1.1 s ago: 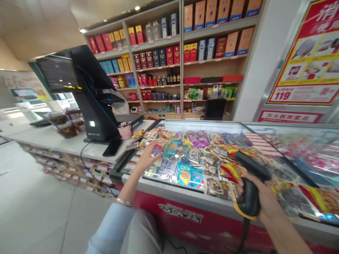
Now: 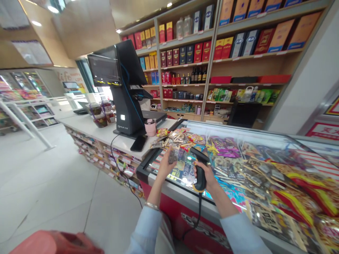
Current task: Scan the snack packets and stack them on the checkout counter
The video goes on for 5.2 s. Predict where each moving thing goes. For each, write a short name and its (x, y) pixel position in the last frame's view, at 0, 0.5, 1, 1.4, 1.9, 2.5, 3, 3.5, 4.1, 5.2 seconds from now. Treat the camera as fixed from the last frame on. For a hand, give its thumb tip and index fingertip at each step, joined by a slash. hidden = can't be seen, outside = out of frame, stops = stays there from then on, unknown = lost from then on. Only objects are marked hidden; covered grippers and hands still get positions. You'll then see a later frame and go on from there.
black and yellow barcode scanner: (200, 169) (199, 172) (199, 172) (200, 172) (219, 177) outside outside outside outside (193, 163)
small clear dark snack packet: (173, 155) (173, 143) (173, 139) (172, 140) (185, 144) (299, 158) (298, 162) (300, 165) (277, 156) hidden
left hand: (176, 162)/(171, 145) (177, 150)/(173, 136) (175, 146)/(174, 132) (175, 148)/(173, 133) (190, 152)/(185, 136) (315, 165)/(306, 151) (309, 171)/(303, 161) (315, 172)/(313, 167) (282, 155)/(283, 148) (162, 148)/(161, 143)
right hand: (195, 161)/(194, 165) (194, 162)/(194, 166) (193, 164)/(194, 168) (194, 164)/(194, 168) (214, 166)/(212, 169) outside outside outside outside (189, 154)/(189, 158)

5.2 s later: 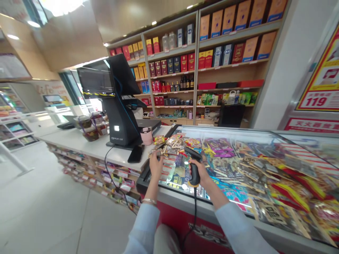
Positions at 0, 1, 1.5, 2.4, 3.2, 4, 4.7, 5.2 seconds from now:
black and yellow barcode scanner: (194, 167) (192, 169) (194, 170) (190, 171) (193, 172) (288, 171) outside outside
small tan-edged snack packet: (157, 153) (157, 153) (158, 149) (159, 155) (160, 152) (223, 140) (288, 154) (283, 155)
left hand: (161, 156)/(160, 151) (157, 157)/(160, 152) (157, 154)/(161, 152) (158, 155)/(161, 154) (158, 155)/(162, 153) (224, 143)/(223, 143) (299, 159)/(296, 155) (294, 158)/(289, 152)
right hand: (189, 159)/(190, 163) (188, 161)/(188, 165) (187, 163)/(189, 166) (182, 166)/(185, 171) (185, 165)/(188, 169) (277, 159)/(277, 163) unknown

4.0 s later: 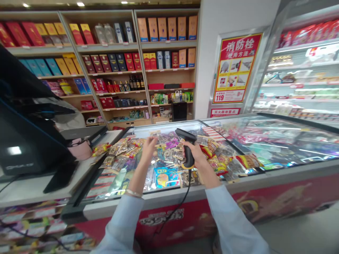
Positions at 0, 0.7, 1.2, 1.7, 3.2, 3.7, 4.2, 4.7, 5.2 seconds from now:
black and yellow barcode scanner: (188, 148) (219, 153) (238, 156) (236, 152) (140, 171) stops
small tan-edged snack packet: (155, 136) (197, 136) (196, 137) (188, 136) hidden hidden hidden hidden hidden
small clear dark snack packet: hidden hidden hidden hidden (119, 166) (119, 165) (112, 162) (107, 161) (106, 161)
left hand: (155, 139)/(156, 139) (202, 138)/(201, 135) (200, 138)/(199, 135) (189, 137)/(188, 133) (114, 167)/(110, 164) (122, 170)/(113, 167) (112, 167)/(109, 160) (108, 166)/(102, 161) (108, 166)/(102, 161)

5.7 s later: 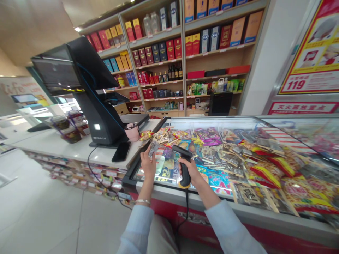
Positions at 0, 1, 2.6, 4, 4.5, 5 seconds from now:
black and yellow barcode scanner: (184, 167) (230, 167) outside (217, 160) (192, 162) (192, 163)
small clear dark snack packet: (153, 147) (194, 148) (269, 140) hidden hidden hidden
left hand: (154, 152)/(149, 146) (195, 152)/(190, 144) (272, 143)/(267, 136) (159, 147)/(159, 143) (155, 150)/(150, 145) (156, 152)/(149, 146)
right hand: (178, 159)/(180, 164) (224, 157)/(224, 162) outside (211, 151)/(212, 154) (186, 154)/(186, 157) (187, 155)/(188, 158)

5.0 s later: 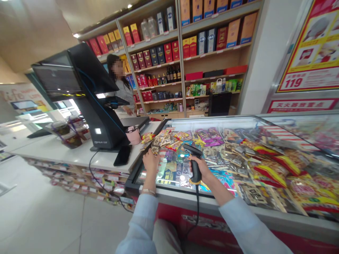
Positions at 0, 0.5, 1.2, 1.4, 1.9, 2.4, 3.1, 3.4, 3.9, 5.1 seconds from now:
black and yellow barcode scanner: (195, 164) (195, 165) (193, 167) (194, 167) (194, 168) (195, 168) (194, 169) (194, 169) (215, 166) outside
small clear brown snack packet: (155, 150) (152, 149) (155, 145) (158, 148) (162, 150) (162, 151) (163, 151) (163, 151) (168, 151) (287, 145)
left hand: (158, 154)/(150, 149) (147, 149)/(151, 147) (155, 152)/(154, 141) (159, 157)/(158, 144) (161, 161)/(161, 146) (161, 161)/(161, 146) (162, 162)/(162, 146) (162, 162)/(162, 147) (167, 159)/(166, 145) (282, 148)/(272, 139)
right hand: (189, 157)/(191, 160) (189, 157)/(190, 160) (186, 159)/(187, 162) (187, 159)/(188, 163) (186, 160)/(187, 163) (186, 161)/(187, 164) (186, 161)/(187, 165) (186, 161)/(187, 164) (206, 156)/(206, 159) outside

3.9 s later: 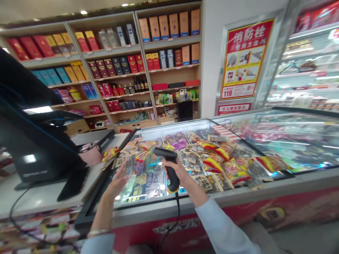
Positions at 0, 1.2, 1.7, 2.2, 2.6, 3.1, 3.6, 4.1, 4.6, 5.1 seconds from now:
black and yellow barcode scanner: (171, 169) (255, 156) (254, 155) (256, 151) (204, 150) (153, 167) (149, 173) (149, 173) (147, 175) (146, 178)
small clear brown snack packet: (130, 164) (217, 141) (217, 142) (216, 145) hidden hidden hidden hidden hidden hidden
small tan-edged dark snack packet: hidden hidden hidden hidden hidden hidden (120, 163) (118, 165) (114, 162) (110, 159)
left hand: (129, 174)/(130, 159) (217, 143)/(212, 137) (218, 144)/(210, 137) (197, 134)/(191, 129) (146, 145)/(144, 140) (120, 165)/(119, 160) (130, 167)/(124, 159) (119, 168)/(120, 163) (116, 165)/(101, 159) (110, 165)/(105, 157)
right hand: (163, 162)/(164, 165) (253, 145)/(252, 152) (251, 145)/(251, 150) (251, 142)/(253, 147) (198, 143)/(200, 145) (147, 160)/(149, 163) (143, 166)/(144, 169) (143, 166)/(144, 169) (139, 169)/(142, 172) (137, 173)/(141, 176)

